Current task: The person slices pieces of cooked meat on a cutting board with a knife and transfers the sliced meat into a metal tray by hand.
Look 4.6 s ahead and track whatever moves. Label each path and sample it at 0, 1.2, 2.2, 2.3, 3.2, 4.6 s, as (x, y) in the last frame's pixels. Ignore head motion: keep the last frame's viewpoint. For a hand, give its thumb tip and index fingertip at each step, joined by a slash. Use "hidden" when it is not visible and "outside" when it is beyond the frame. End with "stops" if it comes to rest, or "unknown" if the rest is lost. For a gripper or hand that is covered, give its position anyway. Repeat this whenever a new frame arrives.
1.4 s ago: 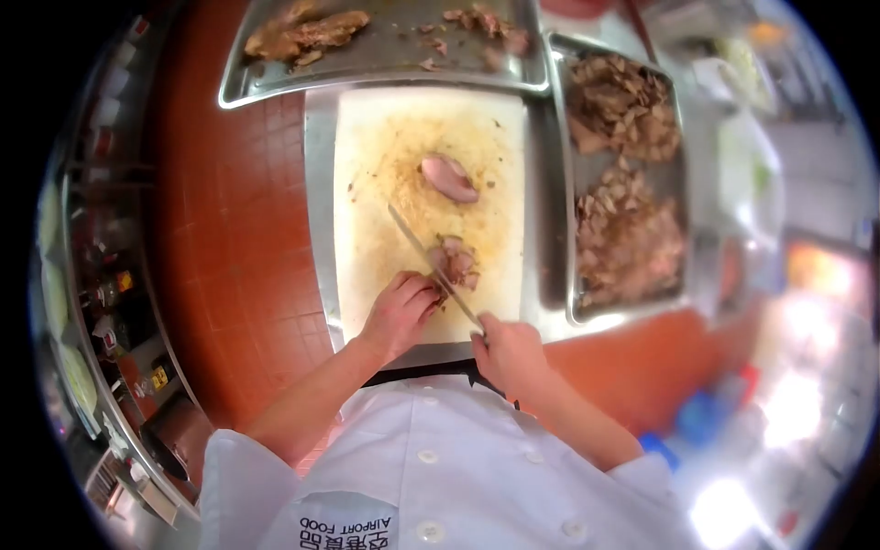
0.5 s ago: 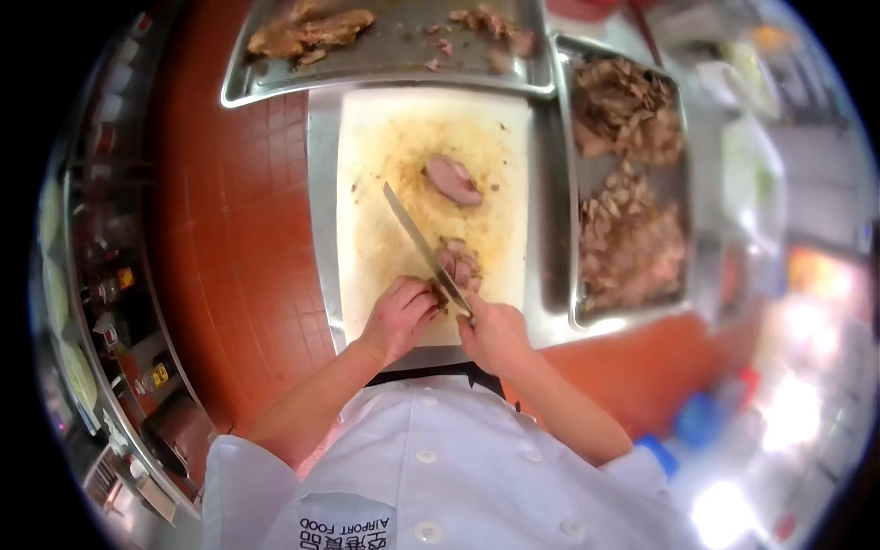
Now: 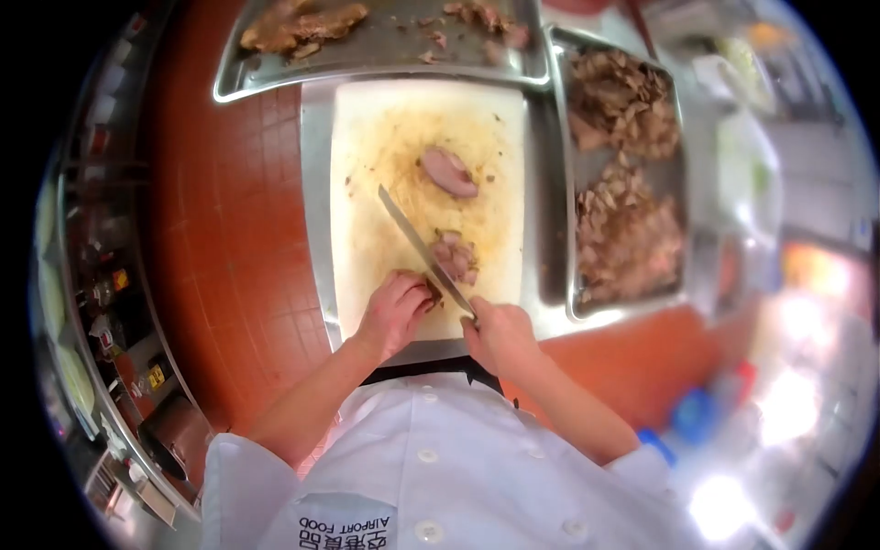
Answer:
steel cleaver: (424, 249) (397, 262) (387, 250) (394, 234) (382, 246) (411, 288)
piece of cooked meat: (432, 293) (422, 297) (423, 300) (423, 299) (416, 298) (414, 305)
left hand: (425, 303)/(431, 293) (418, 302)/(423, 296) (418, 303)/(420, 296) (416, 302)/(418, 295) (412, 305)/(416, 298) (412, 312)/(416, 304)
right hand: (468, 319)/(472, 317) (450, 327)/(455, 320) (438, 312)/(441, 306) (435, 299)/(438, 293) (430, 311)/(435, 306) (461, 358)/(465, 352)

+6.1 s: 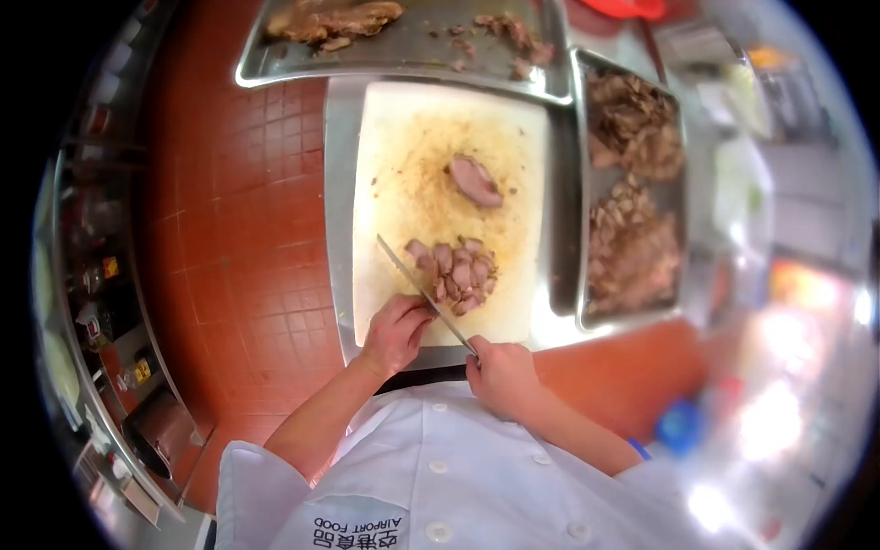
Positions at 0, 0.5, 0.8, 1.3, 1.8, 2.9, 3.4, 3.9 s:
steel cleaver: (424, 291) (419, 290) (396, 262) (523, 272) (484, 292) (673, 329) (645, 304) (544, 275)
piece of cooked meat: (429, 311) (426, 311) (426, 313) (459, 277) (469, 273) hidden hidden hidden
oval pink piece of cooked meat: (474, 180) (474, 180) (474, 180) (474, 180) (474, 180) (474, 180) (476, 201) (458, 247)
left hand: (424, 320)/(429, 314) (425, 320)/(429, 313) (423, 320)/(427, 314) (436, 317)/(427, 259) (487, 300)/(488, 252) (637, 261)/(648, 250) (477, 203)/(483, 197) (454, 268)/(450, 248)
right hand: (469, 358)/(472, 352) (467, 358)/(470, 352) (442, 324)/(444, 317) (515, 343)/(512, 343) (469, 359)/(469, 365) (647, 359)/(642, 359) (607, 361)/(599, 364) (537, 346)/(533, 344)

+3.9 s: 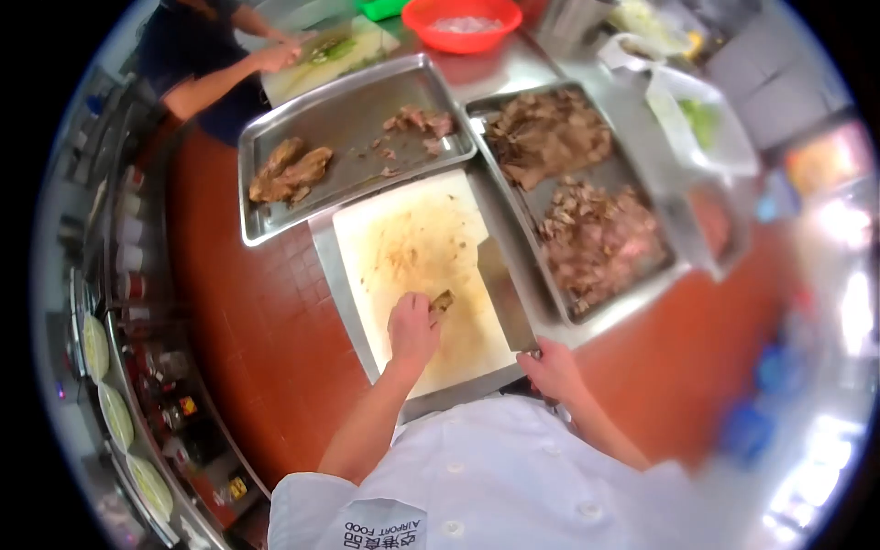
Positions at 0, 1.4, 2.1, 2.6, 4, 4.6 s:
steel cleaver: (505, 297) (451, 304) (425, 278) (428, 287) (441, 313) (415, 292)
oval pink piece of cooked meat: (437, 304) (455, 317) (456, 320) (454, 323) stops
left hand: (438, 320)/(428, 306) (456, 334)/(459, 320) (455, 337)/(458, 325) (453, 336)/(455, 324) (453, 338)/(454, 327) (453, 342)/(455, 333)
right hand: (521, 355)/(524, 355) (500, 343)/(506, 337) (465, 317)/(471, 311) (476, 326)/(482, 320) (498, 349)/(496, 341) (471, 333)/(472, 325)

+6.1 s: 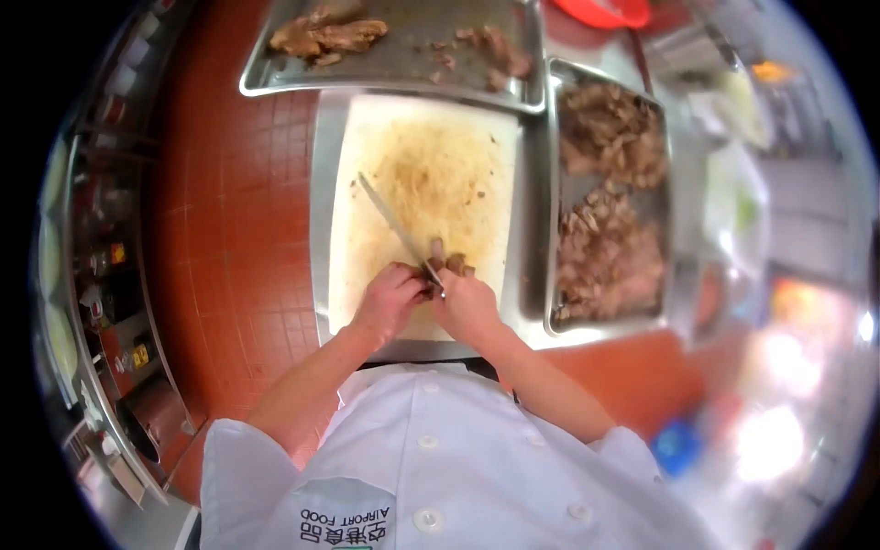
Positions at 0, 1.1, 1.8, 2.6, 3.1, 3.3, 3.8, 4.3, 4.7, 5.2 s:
steel cleaver: (399, 231) (415, 250) (405, 263) (396, 232) (382, 236) (407, 240) (392, 262) (405, 277) (402, 257) (376, 231)
oval pink piece of cooked meat: (426, 285) (420, 291) (415, 287) (417, 289) (411, 287) (413, 288) (406, 291) stops
left hand: (423, 298)/(429, 288) (417, 297)/(420, 289) (416, 297)/(417, 290) (411, 299)/(415, 291) (411, 297)/(414, 290) (408, 300)/(409, 293) (408, 299)/(411, 291) (407, 298)/(408, 288) stops
right hand: (440, 295)/(445, 289) (457, 323)/(461, 312) (448, 332)/(452, 320) (434, 301)/(437, 295) (424, 303)/(426, 290) (443, 314)/(444, 301) (436, 326)/(440, 320) (449, 345)/(450, 338) (441, 326)/(445, 320) (413, 293)/(417, 286)

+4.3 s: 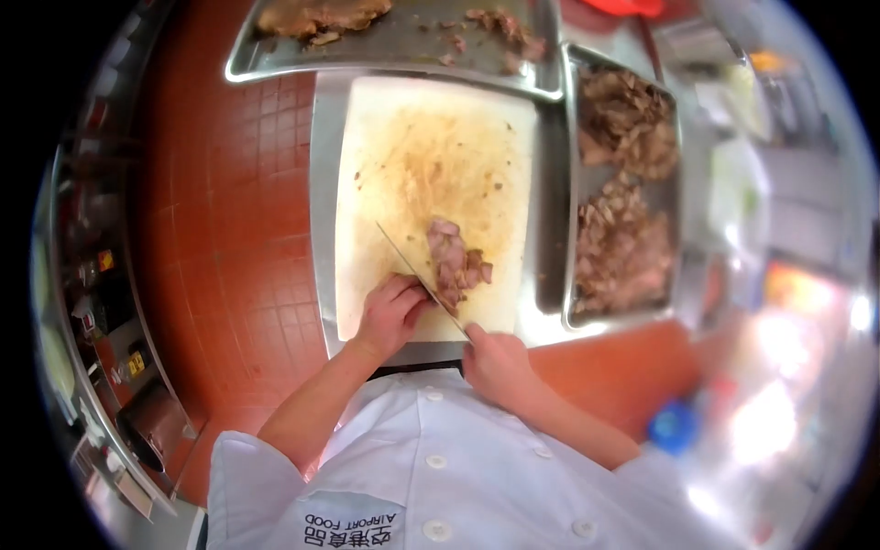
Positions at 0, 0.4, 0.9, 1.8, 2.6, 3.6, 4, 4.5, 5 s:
steel cleaver: (419, 278) (417, 257) (387, 229) (388, 235) (505, 289) (712, 304) (609, 252) (556, 264) (567, 271)
oval pink piece of cooked meat: (422, 294) (423, 293) (420, 293) (419, 293) (470, 279) hidden hidden hidden hidden
small meat slice: hidden hidden hidden hidden hidden hidden (489, 325) (476, 301) hidden
left hand: (423, 301)/(425, 291) (417, 304)/(421, 295) (418, 302)/(419, 294) (419, 303)/(421, 295) (488, 299)/(490, 250) (642, 259)/(654, 243) (397, 251)/(394, 238) (459, 322)/(462, 317) (452, 319)/(450, 312)
right hand: (470, 349)/(471, 341) (462, 331)/(466, 324) (430, 296)/(433, 288) (427, 301)/(431, 294) (483, 353)/(483, 361) (665, 330)/(658, 331) (578, 313)/(572, 315) (537, 330)/(532, 322) (545, 334)/(542, 333)

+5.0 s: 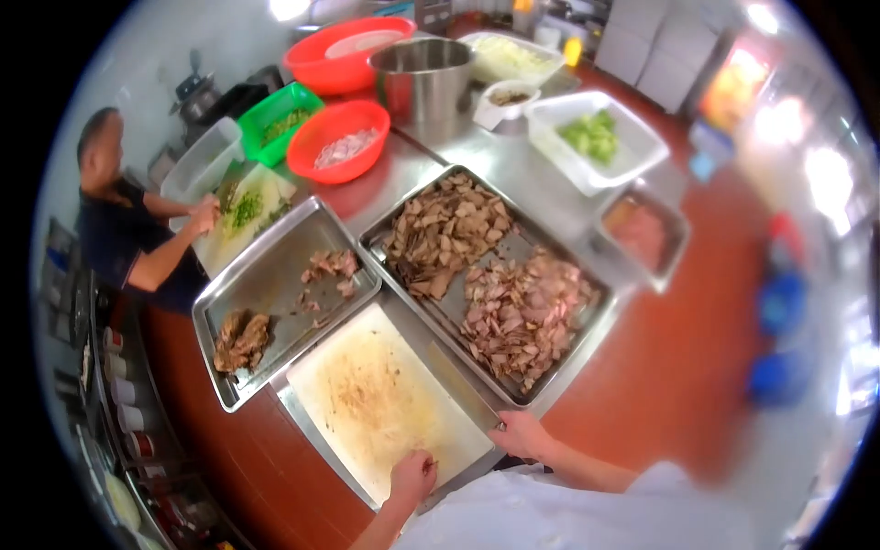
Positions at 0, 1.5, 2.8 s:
steel cleaver: (462, 388) (418, 419) (433, 424)
left hand: (434, 465)/(429, 462) (362, 459)/(358, 454) (432, 452)/(427, 445)
right hand: (492, 432)/(498, 429) (467, 453)/(476, 441) (612, 446)/(615, 446)

